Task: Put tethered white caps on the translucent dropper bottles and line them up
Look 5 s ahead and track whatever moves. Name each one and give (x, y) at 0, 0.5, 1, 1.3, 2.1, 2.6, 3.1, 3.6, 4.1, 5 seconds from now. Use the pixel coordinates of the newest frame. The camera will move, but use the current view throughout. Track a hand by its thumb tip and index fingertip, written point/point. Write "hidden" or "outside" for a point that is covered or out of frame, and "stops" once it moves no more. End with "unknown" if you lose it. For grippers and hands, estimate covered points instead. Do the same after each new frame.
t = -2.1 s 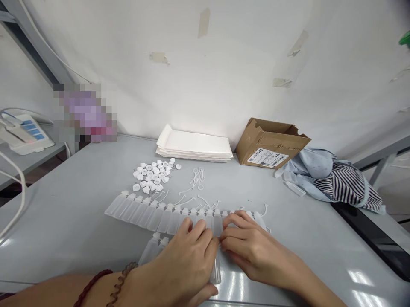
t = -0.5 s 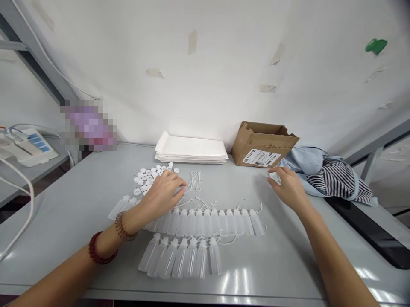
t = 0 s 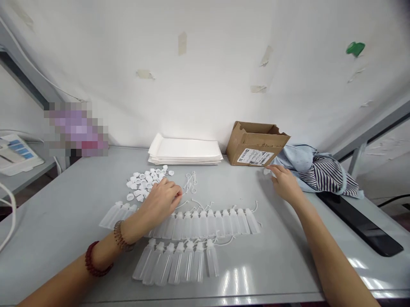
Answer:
translucent dropper bottle: (268, 173) (268, 173) (266, 172) (243, 183) (217, 200) (218, 201) (220, 201) (216, 202) (212, 215) (211, 215)
thin white tether string: (184, 191) (189, 191) (190, 187) (197, 186) (202, 201) (206, 203) (207, 204) (220, 189) (223, 192) (223, 193)
left hand: (180, 194)/(179, 201) (182, 193)/(182, 200) (183, 191)/(185, 197) (186, 193)/(189, 199) (185, 205)/(198, 211) (189, 209)/(202, 216) (196, 209)/(202, 203) (199, 211)/(205, 193) (213, 224)/(213, 200) (206, 222)/(214, 206)
right hand: (273, 176)/(264, 168) (273, 175)/(262, 168) (265, 170)/(261, 166) (240, 184)/(236, 173) (221, 206)/(212, 189) (224, 206)/(209, 193) (222, 205)/(212, 194) (217, 206)/(214, 200) (216, 216)/(210, 208) (216, 215)/(213, 208)

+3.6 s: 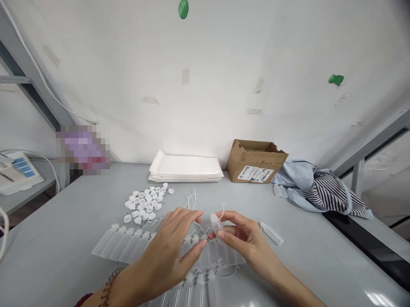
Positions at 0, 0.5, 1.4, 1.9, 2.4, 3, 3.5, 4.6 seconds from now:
translucent dropper bottle: (217, 227) (213, 242) (213, 242) (221, 266) (229, 295) (229, 304) outside (224, 302)
thin white tether string: (222, 211) (225, 215) (224, 216) (232, 235) (233, 273) hidden hidden hidden
left hand: (200, 236)/(206, 216) (214, 253)/(215, 225) (208, 250)/(216, 232) (215, 283)/(226, 257) outside/(231, 284) outside/(228, 277) outside/(226, 283) outside/(222, 287)
right hand: (218, 231)/(216, 223) (217, 244)/(211, 233) (218, 243)/(215, 233) (232, 256)/(221, 225) (238, 268)/(235, 280) (239, 274)/(237, 288) (238, 277)/(235, 293) (234, 274)/(227, 293)

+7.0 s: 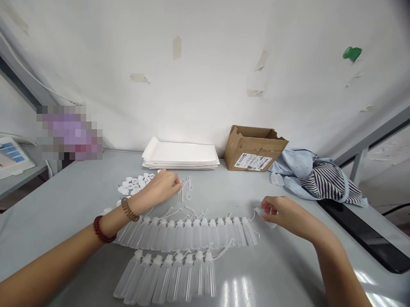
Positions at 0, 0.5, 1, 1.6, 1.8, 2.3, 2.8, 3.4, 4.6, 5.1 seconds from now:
translucent dropper bottle: (266, 216) (261, 205) (216, 204) (204, 211) (203, 213) (203, 213) (201, 217) (200, 217) (198, 227) (205, 240)
thin white tether string: (184, 189) (185, 186) (183, 181) (191, 200) (192, 205) (193, 210) (193, 215) (194, 235) (218, 216) (217, 228)
left hand: (182, 185)/(178, 191) (184, 187)/(183, 181) (178, 186)/(178, 191) (186, 203)/(187, 209) (187, 207)/(187, 211) (189, 208)/(189, 211) (190, 212)/(189, 215) (192, 218)/(193, 216) (199, 233)/(197, 212) (203, 250)/(206, 227)
right hand: (266, 216)/(264, 215) (257, 205)/(256, 202) (212, 206)/(212, 201) (204, 215)/(201, 202) (204, 218)/(199, 204) (204, 217)/(199, 202) (205, 219)/(194, 206) (200, 222)/(195, 212) (210, 254)/(200, 201) (218, 232)/(208, 228)

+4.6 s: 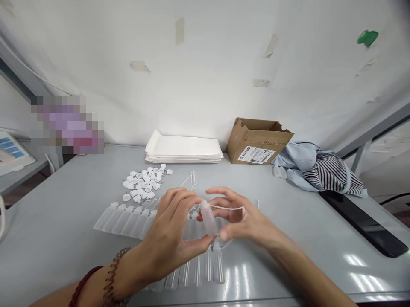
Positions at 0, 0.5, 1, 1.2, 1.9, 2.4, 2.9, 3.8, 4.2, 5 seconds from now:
translucent dropper bottle: (209, 219) (215, 231) (226, 256) (231, 260) (231, 264) (229, 265) stops
thin white tether string: (227, 208) (226, 220) hidden hidden hidden hidden hidden hidden (232, 238) (243, 249)
left hand: (208, 225)/(206, 204) (211, 240)/(215, 218) (224, 277)/(226, 239) (230, 284)/(229, 247) (229, 283)/(226, 257) (226, 285)/(222, 261) (228, 282)/(218, 259) (230, 285)/(220, 255) (219, 243)/(217, 231) (189, 188)/(188, 195)
right hand: (222, 244)/(208, 193) (227, 223)/(217, 219) (231, 231)/(233, 244) (236, 235)/(242, 249) (235, 239)/(246, 259) (238, 242)/(247, 261) (237, 244)/(238, 257) (241, 244)/(232, 252) (240, 238)/(236, 236) (261, 175)/(259, 176)

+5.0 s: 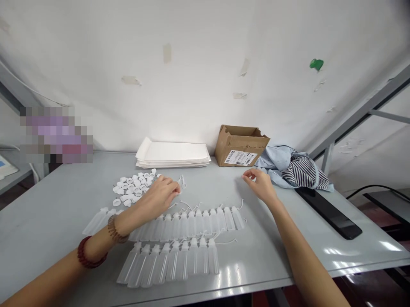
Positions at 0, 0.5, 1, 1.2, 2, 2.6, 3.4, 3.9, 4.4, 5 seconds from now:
translucent dropper bottle: hidden (270, 175) (271, 176) (268, 171) (201, 202) (202, 205) (201, 210) (198, 212) (203, 210) (202, 221)
thin white tether string: (179, 182) (173, 176) (172, 173) (169, 171) (189, 200) (191, 203) (193, 208) (199, 215) (205, 222) (218, 206)
left hand: (179, 190)/(178, 197) (172, 186)/(173, 191) (169, 186)/(174, 188) (170, 187)/(175, 190) (186, 201)/(190, 197) (191, 205)/(194, 200) (194, 210)/(197, 205) (196, 215)/(196, 211) (189, 206)/(195, 211) (207, 238)/(202, 206)
right hand: (245, 176)/(244, 178) (272, 174)/(272, 170) (268, 173)/(273, 170) (267, 170)/(268, 165) (202, 209)/(198, 194) (203, 209)/(198, 197) (203, 214)/(194, 204) (204, 214)/(191, 207) (201, 216)/(197, 209) (204, 216)/(197, 215)

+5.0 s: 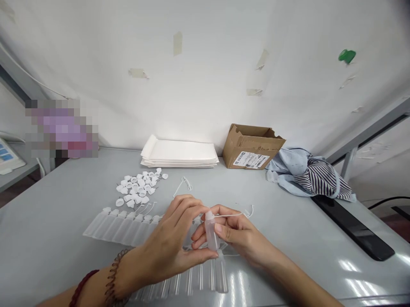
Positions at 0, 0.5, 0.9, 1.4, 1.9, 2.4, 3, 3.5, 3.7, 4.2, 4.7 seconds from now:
translucent dropper bottle: (211, 232) (210, 232) (212, 236) (218, 241) (226, 248) (232, 272) (232, 271) (232, 270) (232, 270) (234, 271) (232, 268)
thin white tether string: (229, 215) (231, 219) (227, 221) (227, 226) hidden hidden hidden hidden hidden hidden hidden
left hand: (215, 250)/(211, 214) (208, 240)/(211, 219) (213, 249)/(212, 219) (218, 257)/(217, 224) (227, 270)/(226, 237) (234, 297)/(227, 262) (232, 289)/(224, 256) (234, 287)/(223, 257) (235, 287)/(227, 252) (236, 287)/(230, 249) (238, 291)/(234, 270)
right hand: (215, 228)/(205, 224) (210, 240)/(206, 230) (220, 229)/(216, 225) (227, 225)/(221, 231) (234, 234)/(237, 247) (243, 253)/(241, 266) (241, 244)/(237, 257) (240, 242)/(240, 260) (237, 242)/(240, 260) (239, 241)/(240, 257) (242, 244)/(239, 254)

